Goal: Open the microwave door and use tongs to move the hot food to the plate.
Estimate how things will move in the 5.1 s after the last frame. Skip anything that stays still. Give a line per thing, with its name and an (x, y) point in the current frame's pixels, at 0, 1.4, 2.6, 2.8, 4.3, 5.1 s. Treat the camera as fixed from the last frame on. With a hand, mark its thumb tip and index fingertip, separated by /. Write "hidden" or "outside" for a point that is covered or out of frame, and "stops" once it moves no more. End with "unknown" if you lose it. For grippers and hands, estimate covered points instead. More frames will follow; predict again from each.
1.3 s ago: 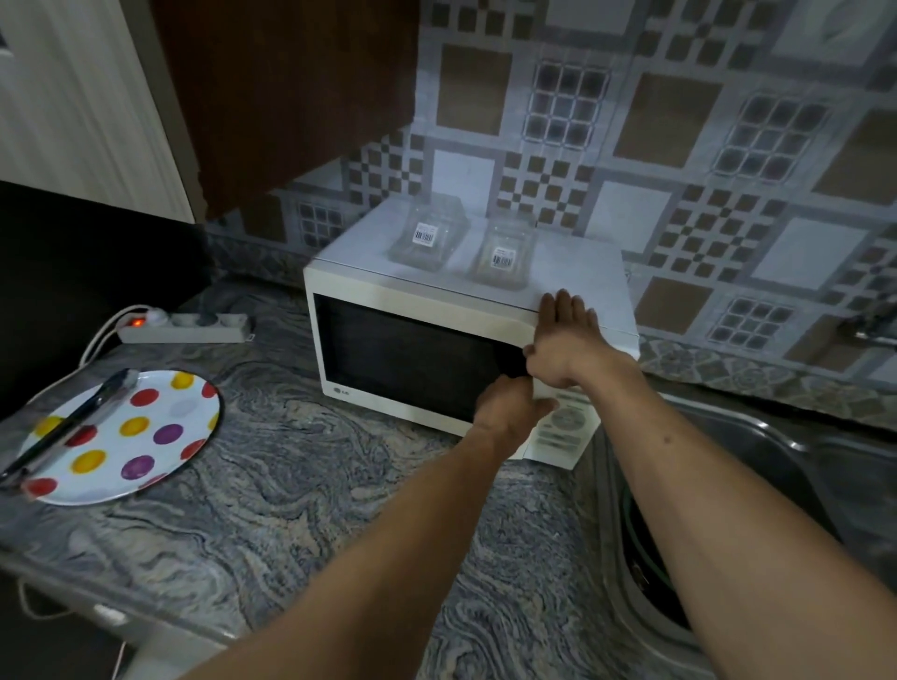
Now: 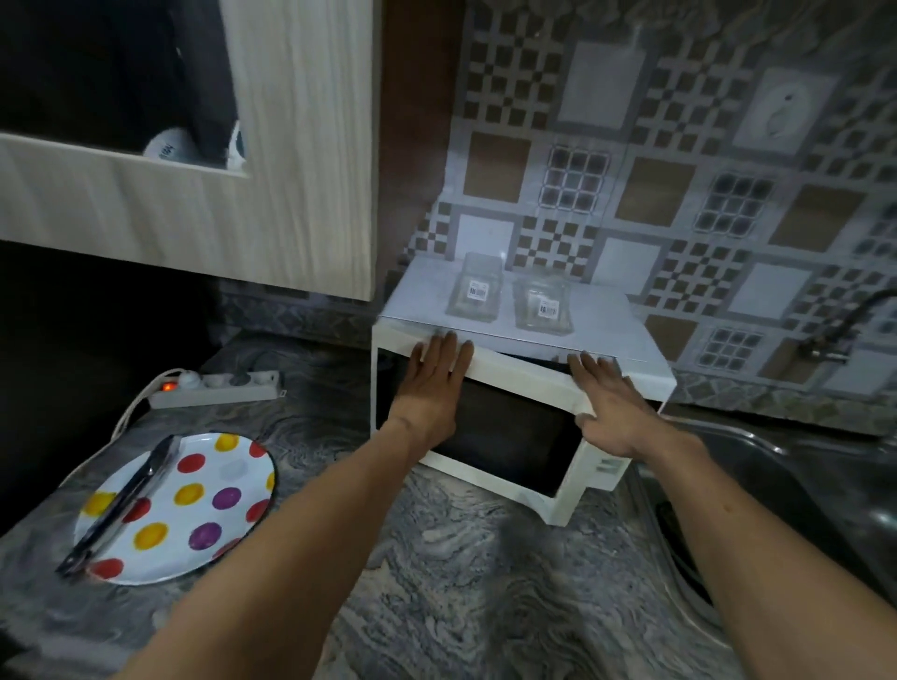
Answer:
white microwave door with dark window: (479, 425) (328, 507) (308, 468) stops
polka-dot plate: (178, 505) (178, 505) (185, 500) (184, 501) outside outside
left hand: (440, 405)/(462, 339) (281, 432)/(340, 370) (106, 494)/(90, 494) (98, 499)/(96, 496) outside (407, 665)/(389, 663)
right hand: (582, 417)/(572, 354) (267, 502)/(284, 459) (246, 509)/(246, 519) (250, 513)/(242, 521) outside outside

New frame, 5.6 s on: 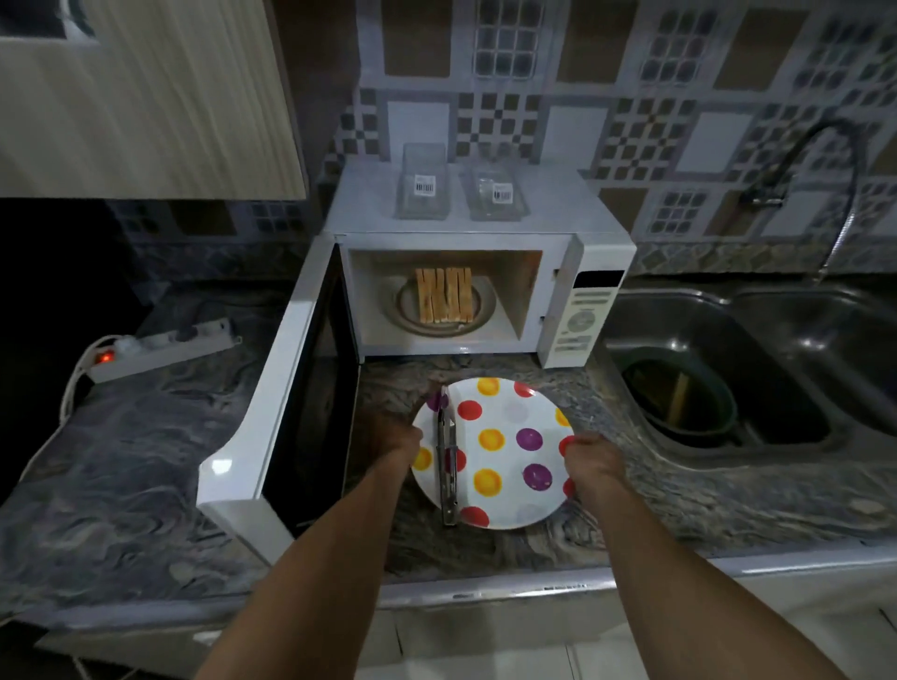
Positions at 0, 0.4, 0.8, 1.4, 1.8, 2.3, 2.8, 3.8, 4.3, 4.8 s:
polka-dot plate: (493, 451) (473, 439) (472, 438) (472, 428) stops
metal tongs: (446, 456) (446, 456) (446, 456) (459, 437) (495, 396) (504, 399) (506, 331) (483, 319) (494, 305) (497, 386)
triangular sandwich: (465, 294) (465, 294) (465, 294) (465, 294) (465, 294) (465, 294) (465, 294) (465, 294) (484, 277) (491, 363)
left hand: (421, 428)/(396, 427) (408, 426)/(383, 421) (406, 407)/(389, 396) (462, 397)/(453, 405) (495, 347)/(495, 355) (495, 342)/(499, 357) (413, 411)/(395, 405) (398, 419)/(396, 400) stops
right hand: (571, 443)/(560, 444) (543, 431)/(538, 437) (518, 418)/(534, 418) (459, 453)/(480, 442) (506, 375)/(494, 397) (520, 367)/(504, 401) (498, 334)/(515, 359) (473, 324)/(492, 327) (492, 318)/(505, 323) (521, 421)/(535, 419)

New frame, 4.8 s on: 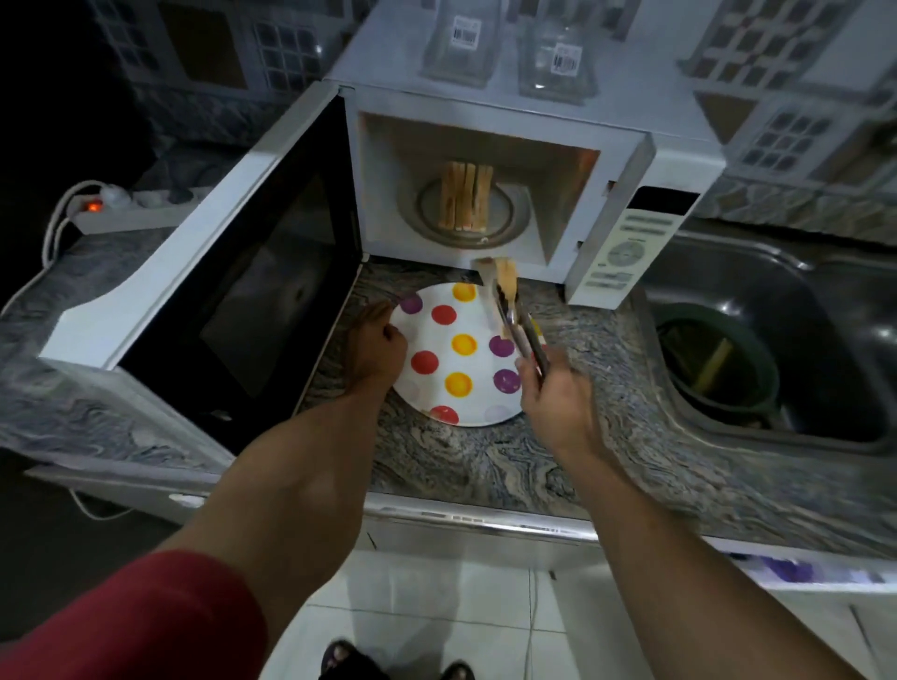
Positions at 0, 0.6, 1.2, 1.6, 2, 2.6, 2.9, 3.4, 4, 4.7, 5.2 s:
metal tongs: (516, 320) (522, 377) (520, 226) (499, 200) (497, 193) (502, 213) (491, 231) (489, 349) (502, 365) (491, 365) (481, 275)
triangular sandwich: (506, 285) (514, 344) (511, 337) stops
triangular sandwich: (482, 198) (482, 198) (482, 198) (482, 198) (482, 198) (499, 185) (486, 192) (479, 319) (492, 334) stops
right hand: (525, 356)/(543, 357) (520, 409)/(544, 410) (520, 250)/(541, 263) (494, 211)/(518, 219) (489, 208)/(515, 219) (496, 233)/(512, 246) (493, 250)/(510, 266) (493, 379)/(513, 384) (502, 395)/(528, 397) (492, 392)/(515, 392) (483, 308)/(497, 311)

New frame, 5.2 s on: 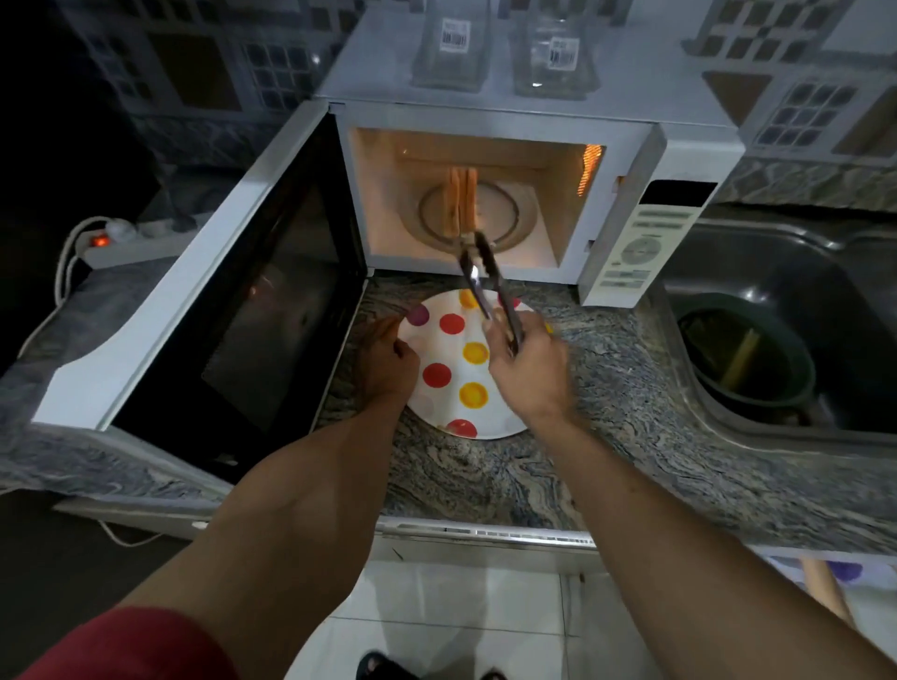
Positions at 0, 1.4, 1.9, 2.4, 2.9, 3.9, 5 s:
metal tongs: (488, 285) (481, 212) (488, 255) (498, 371) (502, 375) (452, 323) (441, 225)
triangular sandwich: (469, 200) (476, 187) (479, 220) (483, 342) (487, 346) (474, 337) (474, 337)
triangular sandwich: (453, 202) (453, 202) (453, 202) (453, 202) (453, 202) (453, 202) (418, 191)
right hand: (492, 320)/(507, 321) (480, 228)/(494, 246) (491, 276)/(510, 293) (502, 402)/(524, 402) (508, 407)/(531, 400) (459, 352)/(489, 335) (464, 256)/(474, 251)

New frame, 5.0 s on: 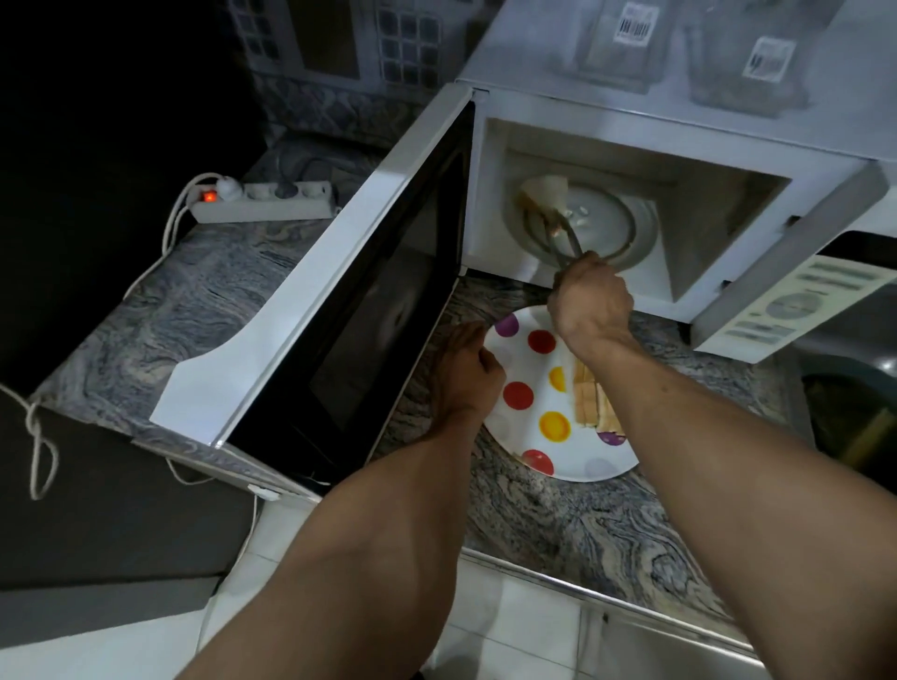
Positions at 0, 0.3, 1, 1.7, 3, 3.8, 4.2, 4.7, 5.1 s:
metal tongs: (556, 236) (573, 249) (565, 228) (555, 212) (586, 226) (556, 334) (566, 406) (570, 393) (547, 387)
triangular sandwich: (545, 198) (558, 202) (559, 205) (573, 198) (583, 195) (550, 298) (562, 368) (567, 370) (573, 364)
right hand: (576, 275)/(587, 271) (570, 274)/(589, 288) (550, 243)/(577, 249) (557, 238)/(569, 225) (589, 246)/(596, 259) (566, 382)/(576, 385) (570, 453)/(584, 452) (571, 445)/(600, 424) (544, 425)/(567, 411)

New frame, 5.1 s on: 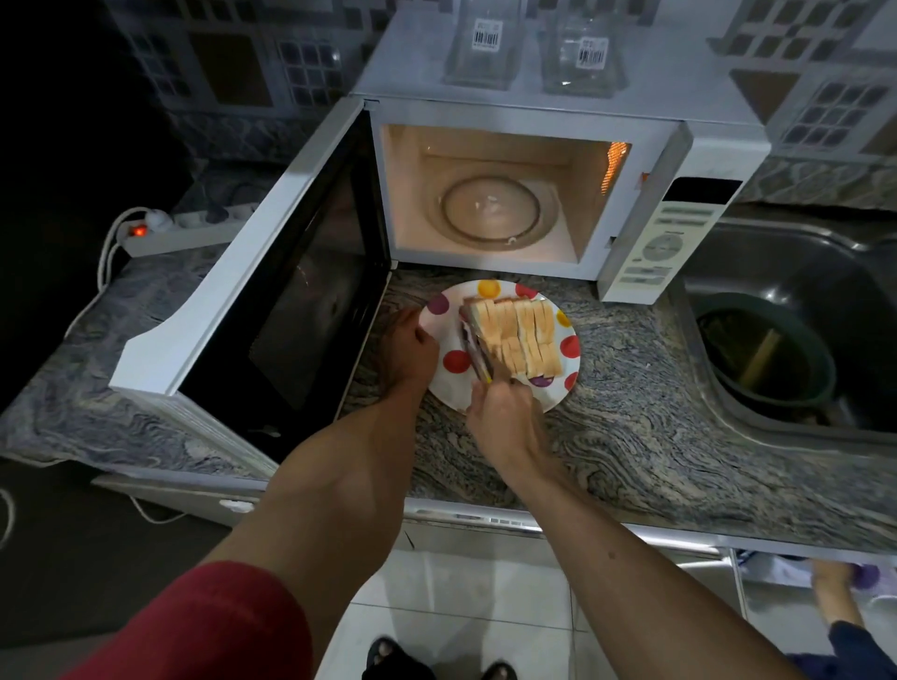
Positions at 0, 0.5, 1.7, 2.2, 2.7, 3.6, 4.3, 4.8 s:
polka-dot plate: (499, 346) (499, 346) (499, 346) (499, 346) (499, 346) (501, 353) (493, 364) (490, 452)
metal tongs: (479, 351) (483, 324) (514, 358) (479, 329) (459, 372) (440, 402) stops
left hand: (418, 335)/(422, 311) (417, 333)/(422, 310) (494, 270)/(497, 285) (456, 256)/(453, 269) (452, 322)/(449, 332) (438, 346)/(404, 336) (409, 360)/(402, 353) (380, 459)/(383, 450)
right hand: (477, 379)/(497, 366) (494, 355)/(502, 340) (486, 272)/(485, 302) (475, 328)/(473, 337) (459, 377)/(477, 384) (568, 332)/(578, 345) (571, 349)/(566, 353) (571, 431)/(573, 434)

